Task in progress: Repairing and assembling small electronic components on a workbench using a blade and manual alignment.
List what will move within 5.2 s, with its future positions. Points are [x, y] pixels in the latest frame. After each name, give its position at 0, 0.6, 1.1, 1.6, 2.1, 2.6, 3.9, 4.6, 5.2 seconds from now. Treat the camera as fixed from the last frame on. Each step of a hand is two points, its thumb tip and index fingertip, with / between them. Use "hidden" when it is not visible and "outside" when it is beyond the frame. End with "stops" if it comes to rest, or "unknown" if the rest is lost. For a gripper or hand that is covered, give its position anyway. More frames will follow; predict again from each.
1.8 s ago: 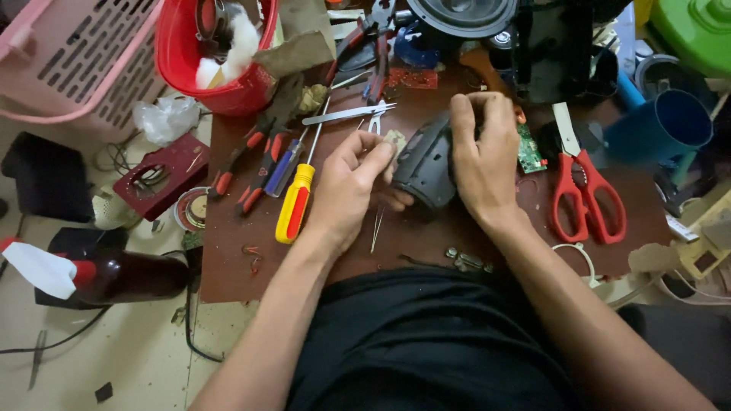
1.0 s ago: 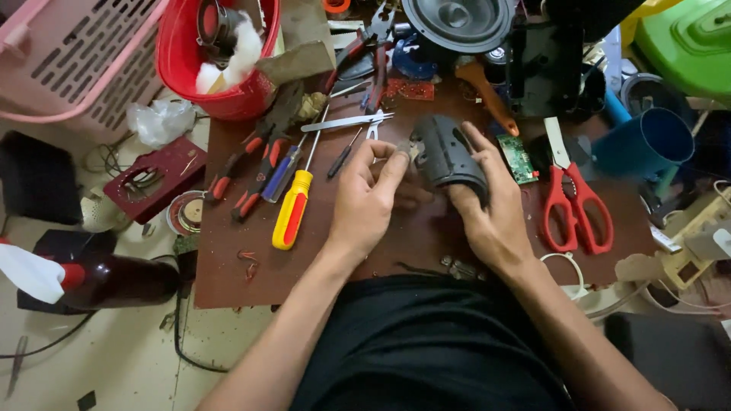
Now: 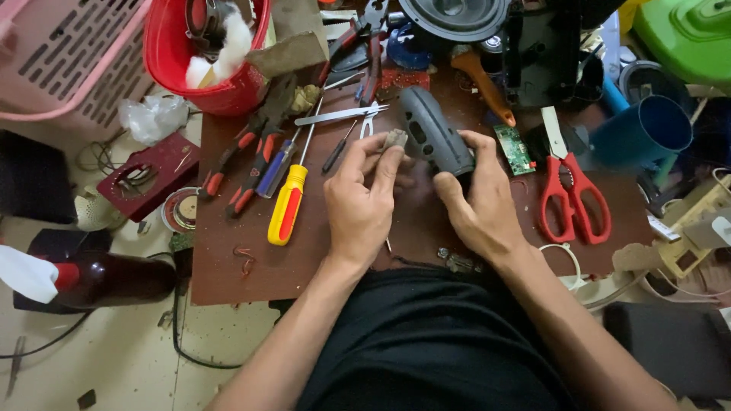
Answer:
left hand: [402, 145]/[399, 141] [401, 154]/[408, 164] stops
right hand: [443, 170]/[459, 132] [427, 172]/[452, 130] stops

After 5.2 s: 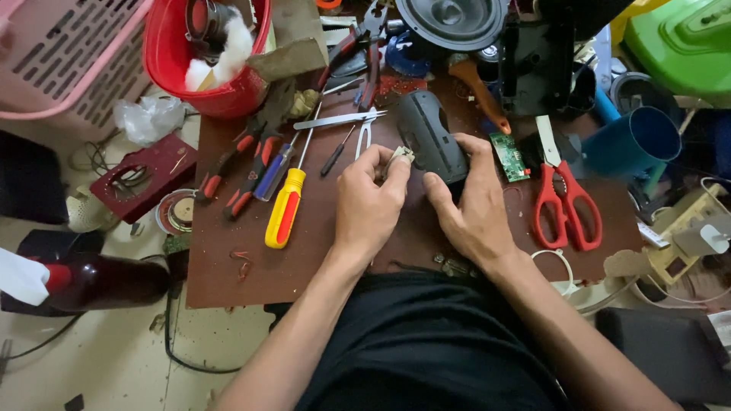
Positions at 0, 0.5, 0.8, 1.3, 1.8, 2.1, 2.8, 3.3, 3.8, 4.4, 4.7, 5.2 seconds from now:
small metal blade: [403, 154] [405, 153] [405, 152] [404, 155] [401, 148] [404, 148] [401, 128] [401, 131] [399, 131] [403, 126] [403, 127] [408, 134]
left hand: [401, 161]/[408, 172] [402, 157]/[409, 172] [404, 158]/[407, 171] [404, 162]/[407, 173] [396, 153]/[405, 168] [401, 154]/[407, 167] [401, 133]/[404, 143] [398, 136]/[401, 146] [397, 137]/[401, 149] [404, 130]/[406, 141] [403, 133]/[405, 140] [407, 139]/[410, 148]
right hand: [428, 173]/[454, 134] [426, 175]/[452, 137] [425, 178]/[453, 138] [423, 178]/[453, 141] [432, 171]/[458, 136] [436, 167]/[458, 136] [441, 172]/[461, 138] [438, 173]/[459, 142] [436, 175]/[457, 140] [443, 171]/[462, 140] stops

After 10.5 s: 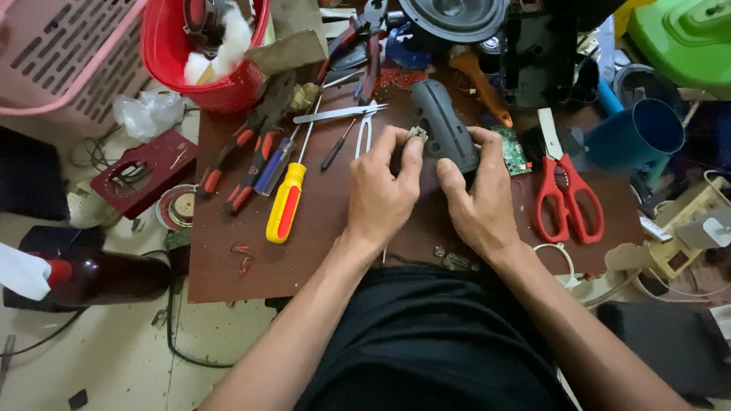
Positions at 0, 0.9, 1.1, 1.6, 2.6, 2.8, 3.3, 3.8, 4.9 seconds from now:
black plastic speaker housing: [443, 127] [432, 137] [433, 137] [430, 140] [428, 140] [430, 140] [424, 148] [416, 153] [432, 138]
small metal blade: [417, 134] [398, 143] [395, 138] [396, 152] [391, 145] [396, 147] [379, 118] [377, 142] [388, 113]
left hand: [417, 141]/[417, 146] [401, 149]/[398, 161] [397, 145]/[396, 157] [401, 153]/[398, 166] [393, 151]/[391, 164] [395, 153]/[395, 165] [385, 126]/[382, 137] [385, 149]/[389, 159] [397, 117]/[388, 119]
right hand: [447, 158]/[467, 129] [428, 175]/[455, 139] [427, 174]/[454, 139] [419, 178]/[447, 139] [416, 177]/[444, 139] [422, 176]/[447, 139] [418, 187]/[436, 145] [410, 195]/[426, 152] [432, 173]/[448, 128]

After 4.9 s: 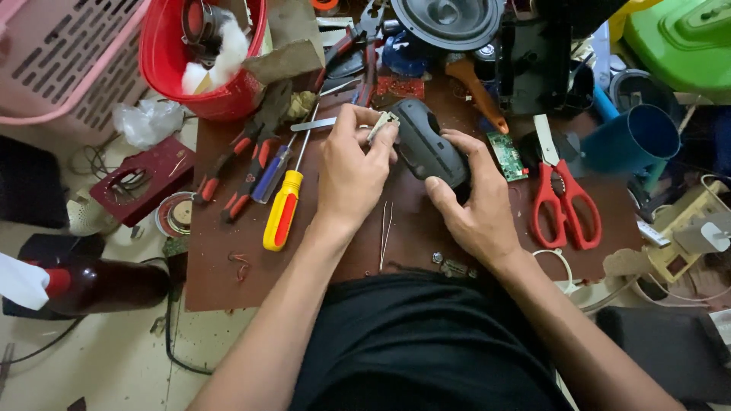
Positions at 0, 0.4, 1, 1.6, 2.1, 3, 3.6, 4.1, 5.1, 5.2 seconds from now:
small metal blade: [385, 121] [396, 121] [401, 131] [417, 140] [423, 148] [431, 151] [425, 137] [421, 136] [409, 121] [412, 124]
left hand: [393, 125]/[385, 126] [393, 126]/[391, 132] [401, 135]/[395, 141] [413, 145]/[408, 151] [423, 151]/[416, 157] [430, 156]/[425, 160] [422, 140]/[416, 144] [422, 140]/[412, 144] [409, 124]/[402, 130] [411, 130]/[404, 134]
right hand: [429, 180]/[444, 135] [429, 180]/[447, 134] [428, 178]/[444, 135] [432, 177]/[447, 133] [429, 177]/[445, 133] [431, 175]/[447, 130] [433, 176]/[449, 126] [433, 177]/[449, 125] [442, 170]/[451, 126] [440, 170]/[451, 126]

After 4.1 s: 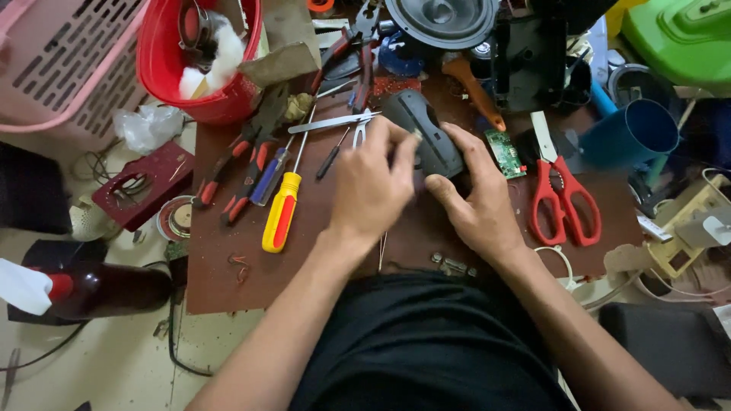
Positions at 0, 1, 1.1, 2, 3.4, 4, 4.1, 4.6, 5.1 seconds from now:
black plastic speaker housing: [424, 134] [429, 132] [428, 132] [428, 132] [426, 134] [423, 134] [423, 134] [437, 166] [440, 157]
small metal blade: [416, 135] [404, 120] [407, 124] [395, 116] [412, 131] [416, 139] [426, 150] [378, 129] [378, 128]
left hand: [417, 139]/[408, 143] [403, 123]/[397, 129] [406, 129]/[399, 134] [396, 119]/[390, 127] [410, 135]/[405, 142] [414, 144]/[409, 150] [425, 153]/[419, 160] [384, 136]/[378, 141] [384, 135]/[381, 140]
right hand: [429, 176]/[444, 124] [437, 169]/[446, 125] [435, 169]/[446, 125] [434, 167]/[447, 122] [432, 169]/[444, 126] [430, 171]/[443, 126] [431, 170]/[444, 125] [500, 145]/[478, 139] [472, 147]/[476, 134]

